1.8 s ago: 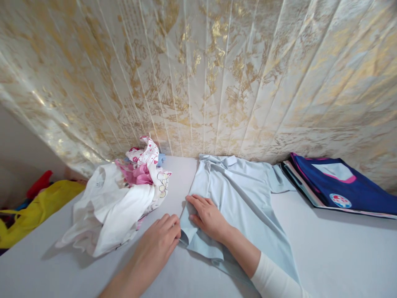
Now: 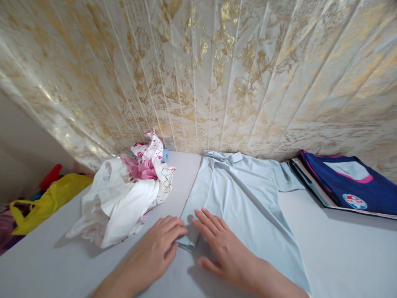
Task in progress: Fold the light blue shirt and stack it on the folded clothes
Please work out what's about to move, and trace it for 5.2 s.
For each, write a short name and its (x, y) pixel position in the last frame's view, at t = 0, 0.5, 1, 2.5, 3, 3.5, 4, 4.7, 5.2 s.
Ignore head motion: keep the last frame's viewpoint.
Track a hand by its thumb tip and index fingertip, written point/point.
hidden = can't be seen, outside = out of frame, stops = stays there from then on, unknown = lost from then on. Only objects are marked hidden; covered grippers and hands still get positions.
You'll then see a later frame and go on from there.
light blue shirt: (243, 205) (245, 211) (247, 209) (249, 208) (251, 211) (246, 208) (246, 211) stops
left hand: (173, 243)/(189, 239) (172, 249)/(192, 253) (187, 249)/(200, 250) (193, 265)/(191, 265) (194, 284)/(207, 267) outside/(208, 251) (168, 262)/(180, 254) (168, 260)/(173, 267) (171, 259)/(176, 265)
right hand: (200, 259)/(193, 221) (278, 257)/(270, 226) (222, 247)/(213, 220) (220, 229)/(212, 215) (211, 213)/(208, 195) (214, 229)/(206, 213) (207, 248)/(191, 252) (194, 256)/(189, 259) (198, 273)/(187, 268)

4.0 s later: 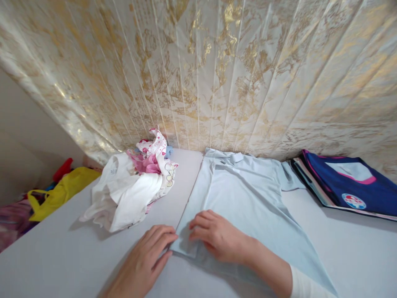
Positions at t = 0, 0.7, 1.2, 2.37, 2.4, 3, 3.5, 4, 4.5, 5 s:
left hand: (169, 248)/(180, 241) (169, 246)/(173, 252) (172, 245)/(176, 251) (167, 252)/(173, 259) (167, 252)/(173, 258) (171, 250)/(176, 258) (179, 253)/(178, 260) (177, 251)/(179, 260) (175, 251)/(176, 259) (179, 255)/(180, 261)
right hand: (205, 238)/(190, 240) (193, 244)/(188, 246) (195, 259)/(186, 254) (187, 259)/(192, 260) (187, 259)/(193, 261) (188, 273)/(189, 260) (191, 256)/(193, 261) (188, 261)/(192, 264) (188, 269)/(190, 264) (190, 257)/(190, 262)

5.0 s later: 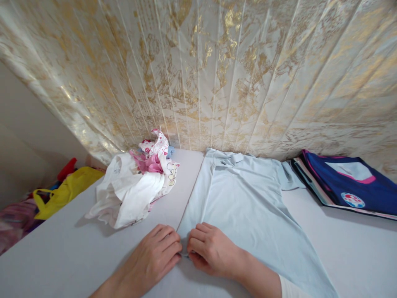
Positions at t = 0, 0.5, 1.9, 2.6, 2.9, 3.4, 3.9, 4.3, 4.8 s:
light blue shirt: (243, 207) (244, 207) (244, 190) (250, 203) (243, 204) (243, 202) (241, 205) (237, 204) (248, 206)
left hand: (181, 250)/(182, 256) (179, 249)/(182, 255) (195, 246)/(207, 221) (199, 219)/(205, 201) (198, 194)/(207, 185) (208, 191)/(212, 181) (212, 192)/(214, 179) (210, 198)/(210, 183) (243, 233)/(244, 209)
right hand: (191, 253)/(192, 258) (191, 255)/(193, 258) (197, 174)/(202, 163) (217, 220)/(217, 199) (202, 243)/(200, 211) (195, 266)/(186, 241) (180, 289)/(173, 239) (254, 227)/(249, 205) (279, 198)/(276, 192)

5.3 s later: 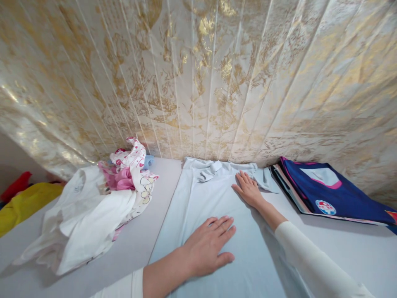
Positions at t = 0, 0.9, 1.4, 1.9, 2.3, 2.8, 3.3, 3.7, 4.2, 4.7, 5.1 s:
light blue shirt: (223, 207) (228, 220) (219, 217) (216, 216) (215, 216) (216, 219) (214, 217) (208, 217) (211, 218) (214, 220) (217, 218)
left hand: (237, 261)/(238, 230) (224, 264)/(225, 233) (226, 276)/(230, 239) (246, 285)/(239, 288) outside (262, 296)/outside (215, 277)/(218, 264) (177, 277)/(182, 271) (167, 275)/(182, 258) (187, 265)/(192, 257) (164, 276)/(180, 249)
right hand: (236, 184)/(236, 175) (294, 269)/(301, 280) (238, 271)/(228, 249) (255, 189)/(248, 181) (238, 178)/(232, 178) (234, 181)/(230, 183) (212, 180)/(214, 176) (197, 177)/(199, 176) (202, 162)/(202, 163) (212, 174)/(211, 172) (180, 214)/(178, 198)

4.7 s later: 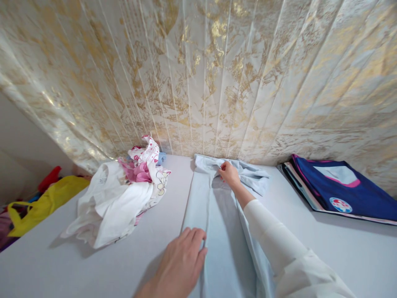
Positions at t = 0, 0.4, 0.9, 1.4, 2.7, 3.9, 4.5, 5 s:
light blue shirt: (225, 212) (227, 210) (225, 216) (226, 219) stops
left hand: (200, 248)/(205, 243) (180, 257)/(194, 235) (174, 281)/(192, 255) outside (177, 268)/(177, 276) (179, 270)/(176, 279) outside outside
right hand: (221, 170)/(220, 168) (192, 205)/(190, 191) (212, 295)/outside outside outside outside (190, 284)/(182, 292) (193, 285)/(186, 288)

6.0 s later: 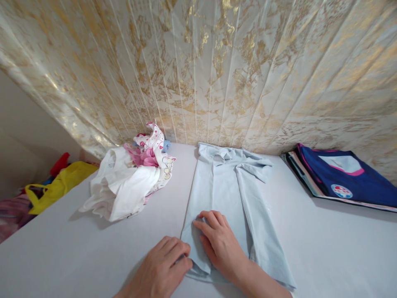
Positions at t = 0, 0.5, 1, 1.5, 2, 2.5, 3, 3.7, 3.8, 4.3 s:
light blue shirt: (228, 201) (228, 201) (228, 202) (228, 201) (228, 199) (229, 185) (232, 179) stops
left hand: (189, 266)/(190, 273) (191, 268)/(198, 271) (192, 274)/(197, 279) (183, 275)/(192, 273) (201, 205)/(207, 190) (214, 181)/(214, 170) (188, 212)/(195, 212) (186, 208)/(192, 215) (185, 211)/(193, 219) (190, 208)/(195, 212)
right hand: (206, 235)/(192, 225) (214, 247)/(193, 246) (209, 243)/(194, 244) (198, 237)/(188, 225) (208, 179)/(206, 167) (215, 164)/(210, 156) (215, 211)/(206, 212) (213, 210)/(207, 211) stops

